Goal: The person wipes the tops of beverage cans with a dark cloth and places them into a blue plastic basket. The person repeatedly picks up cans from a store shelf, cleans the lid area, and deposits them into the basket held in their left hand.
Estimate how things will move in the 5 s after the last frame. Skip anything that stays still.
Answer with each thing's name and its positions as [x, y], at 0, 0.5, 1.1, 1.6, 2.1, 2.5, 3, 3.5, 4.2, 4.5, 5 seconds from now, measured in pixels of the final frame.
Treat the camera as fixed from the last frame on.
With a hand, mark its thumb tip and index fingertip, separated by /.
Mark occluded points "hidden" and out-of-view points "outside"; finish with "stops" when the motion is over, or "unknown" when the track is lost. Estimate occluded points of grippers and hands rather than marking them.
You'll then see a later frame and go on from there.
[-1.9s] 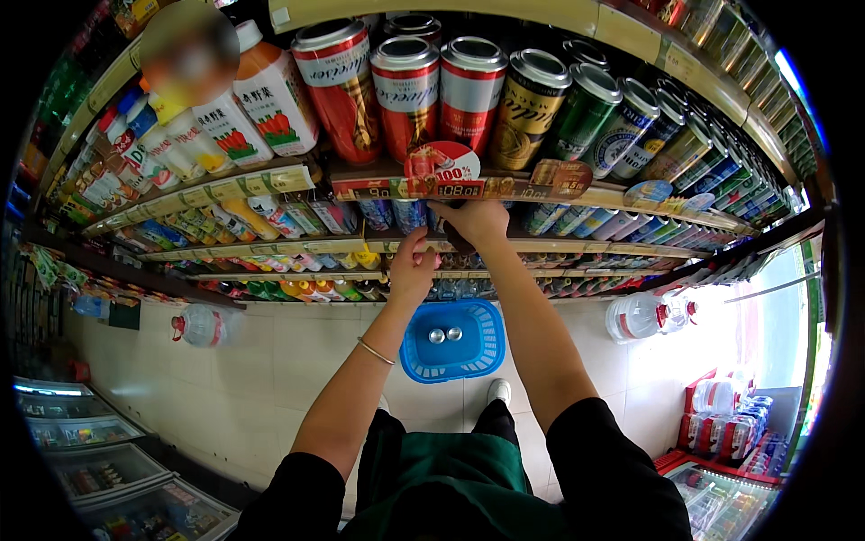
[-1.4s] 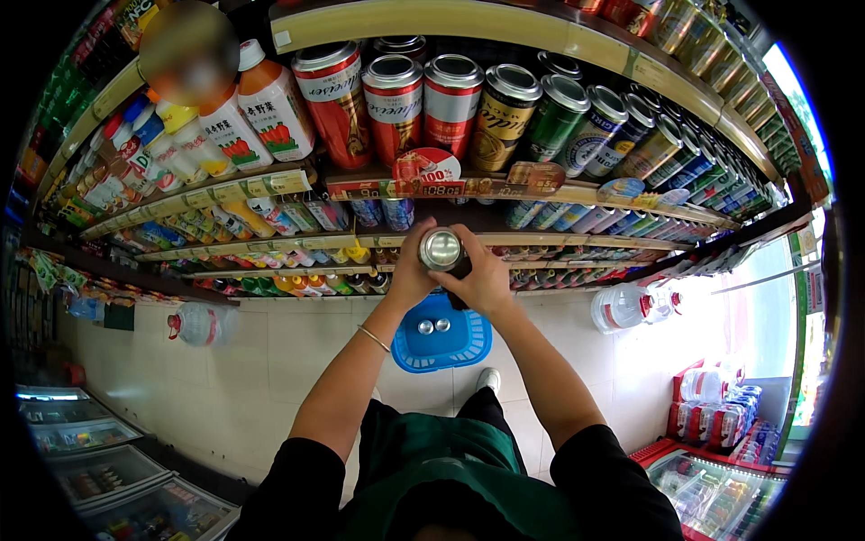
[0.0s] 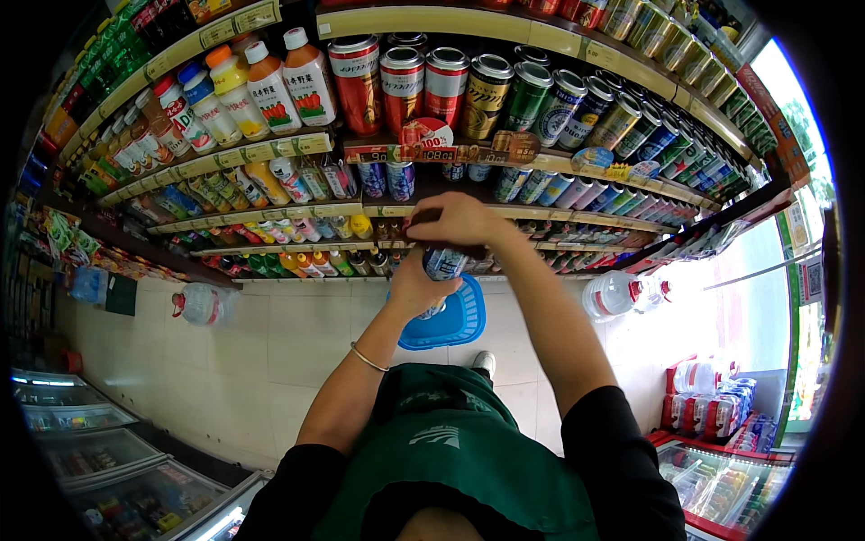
dark brown cloth: [430, 223] [423, 237] [454, 300] [440, 332] [428, 338] [430, 332] [427, 207] [422, 208] [401, 220] [434, 216] [419, 247]
light blue can: [443, 262] [434, 296] [434, 296] [431, 327] [423, 327] stops
purple and blue can: [400, 180] [400, 180] [400, 180] hidden hidden hidden [400, 177] [408, 183] [416, 224] [420, 244] [424, 270]
left hand: [457, 280]/[437, 249] [407, 232]/[431, 230] [446, 312]/[429, 283] [430, 340]/[422, 322] [424, 334]/[415, 324] [422, 330]/[422, 316] [403, 221]/[399, 202] [411, 217]/[386, 186] [433, 257]/[424, 226] [440, 264]/[411, 224] [446, 287]/[424, 245]
right hand: [418, 237]/[414, 224] [436, 263]/[421, 229] [437, 308]/[441, 270] [430, 332]/[436, 314] [423, 335]/[428, 317] [425, 325]/[422, 319] [403, 181]/[432, 162] [403, 199]/[420, 165] [401, 246]/[397, 225] [410, 207]/[407, 193] [430, 265]/[426, 229]

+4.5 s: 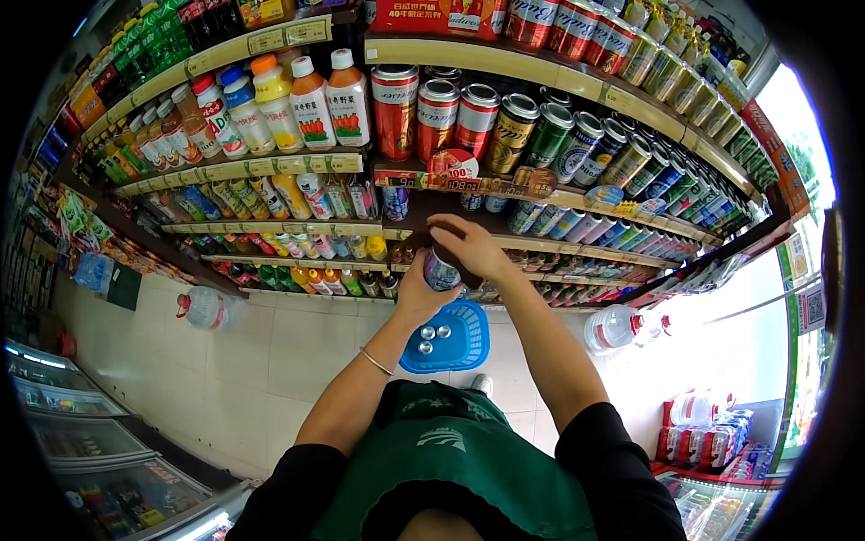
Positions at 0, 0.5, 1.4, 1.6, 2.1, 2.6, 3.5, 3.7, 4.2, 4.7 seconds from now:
dark brown cloth: [457, 243] [441, 271] [469, 303] [464, 306] [455, 346] [449, 344] [440, 340] [430, 289] [413, 228] [431, 267]
purple and blue can: [441, 269] [441, 294] [433, 274] [433, 278] [448, 335] [443, 352] stops
purple and blue can: [395, 203] [395, 203] [395, 203] [395, 203] [395, 203] [395, 203] [395, 203] [395, 203] [395, 208] [420, 236]
left hand: [457, 289]/[433, 250] [461, 312]/[442, 271] [449, 286]/[433, 256] [440, 301]/[424, 263] [449, 352]/[440, 321] [442, 361]/[438, 351] [432, 337]/[435, 329] [422, 296]/[422, 283] [389, 238]/[382, 220] [427, 265]/[417, 217]
right hand: [436, 233]/[432, 220] [450, 289]/[448, 255] [471, 308]/[467, 290] [452, 299]/[458, 271] [447, 350]/[450, 322] [442, 359]/[447, 344] [438, 323]/[439, 326] [424, 270]/[432, 276] [387, 197]/[413, 189] [415, 255]/[430, 217]

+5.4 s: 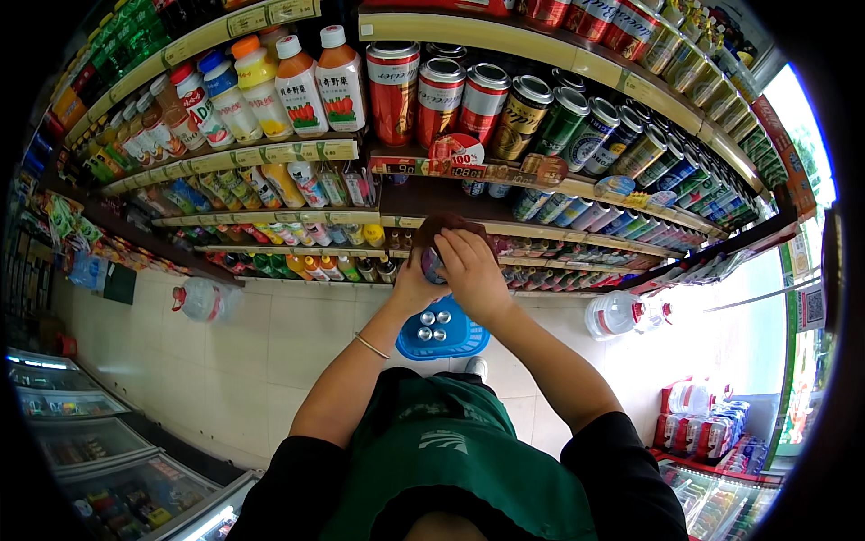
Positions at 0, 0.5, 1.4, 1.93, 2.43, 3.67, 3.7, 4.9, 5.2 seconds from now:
dark brown cloth: [443, 230] [422, 267] [451, 306] [475, 272] [451, 322] [438, 314] [439, 312] [482, 231] [498, 232]
purple and blue can: [432, 264] [429, 258] [423, 248] [436, 273] [440, 306] [432, 305] stops
left hand: [453, 287]/[431, 239] [443, 283]/[441, 248] [428, 248]/[426, 231] [454, 297]/[437, 259] [440, 320]/[434, 292] [429, 322]/[423, 306] [429, 323]/[424, 307] [479, 182]/[472, 177] [476, 197]/[464, 183]
right hand: [441, 274]/[438, 238] [426, 304]/[421, 279] [457, 308]/[463, 270] [469, 266]/[461, 245] [440, 323]/[445, 291] [437, 316]/[439, 300] [437, 316]/[439, 301] [475, 202]/[484, 187] [520, 218]/[505, 218]

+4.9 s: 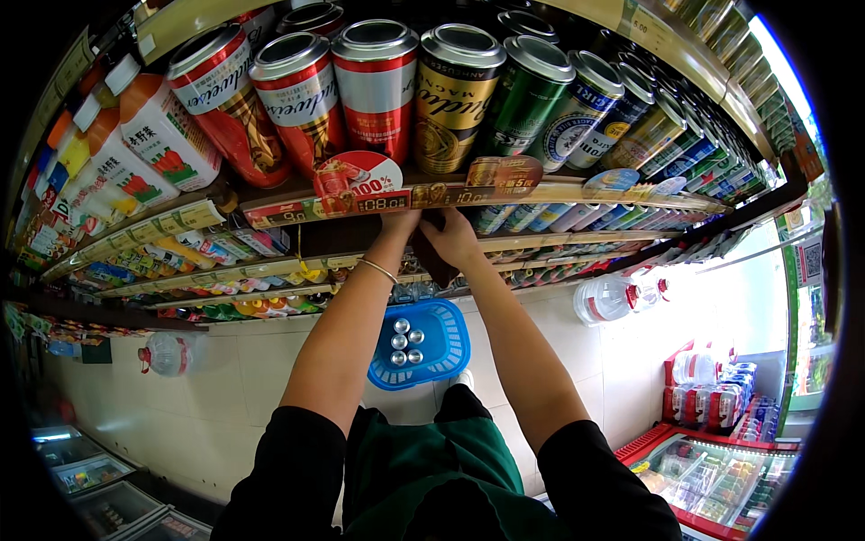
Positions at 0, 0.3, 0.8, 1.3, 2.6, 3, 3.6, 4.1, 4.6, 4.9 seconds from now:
dark brown cloth: [435, 257] [456, 255] [379, 305] [431, 300] [402, 310] [426, 339] [446, 353] [454, 338] [421, 338] [420, 333]
green and yellow can: hidden [394, 216] [385, 260] [374, 318] [355, 311] [363, 306] [438, 340] [424, 324] stops
left hand: [425, 190]/[416, 184] [420, 215]/[402, 198] [409, 318]/[385, 276] [403, 333]/[368, 291] [382, 326]/[361, 283] [394, 325]/[360, 285] [441, 356]/[425, 326] [423, 341]/[418, 324] [417, 336]/[411, 321] [419, 343]/[417, 328]
right hand: [420, 222]/[430, 198] [483, 233]/[463, 233] [379, 341]/[388, 275] [430, 306]/[440, 261] [406, 276]/[381, 266] [426, 328]/[417, 307] [438, 355]/[441, 324] [425, 333]/[426, 314] [418, 334]/[420, 313] [416, 337]/[419, 320]

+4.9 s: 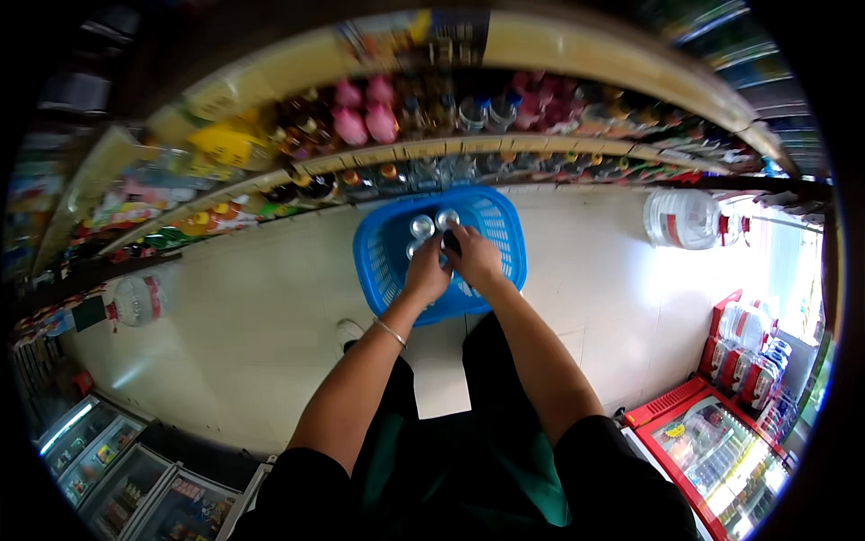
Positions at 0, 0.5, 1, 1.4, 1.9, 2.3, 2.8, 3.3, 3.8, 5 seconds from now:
dark brown cloth: [451, 243] [388, 145] [380, 91] [366, 4] hidden hidden hidden hidden hidden [538, 285]
blue and white can: hidden hidden hidden hidden [346, 22] [336, 72] [319, 227] [368, 267] [222, 242] [483, 260]
left hand: [451, 260]/[448, 236] [396, 196]/[365, 110] [245, 53]/outside outside outside [404, 163]/outside [444, 512]/[106, 148] [452, 531]/[265, 272] unknown
right hand: [446, 250]/[450, 222] [370, 148]/[368, 82] outside outside unknown

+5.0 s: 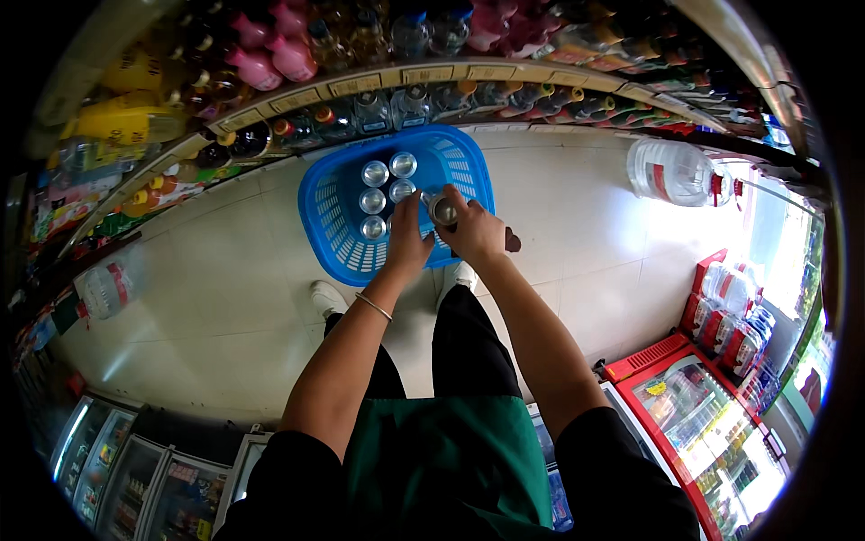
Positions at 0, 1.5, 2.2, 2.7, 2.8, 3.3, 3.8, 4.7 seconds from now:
dark brown cloth: [508, 239] hidden outside hidden hidden hidden hidden hidden
blue and white can: [443, 210] [428, 180] [428, 180] [428, 180] [428, 180] [428, 180] [428, 180] hidden

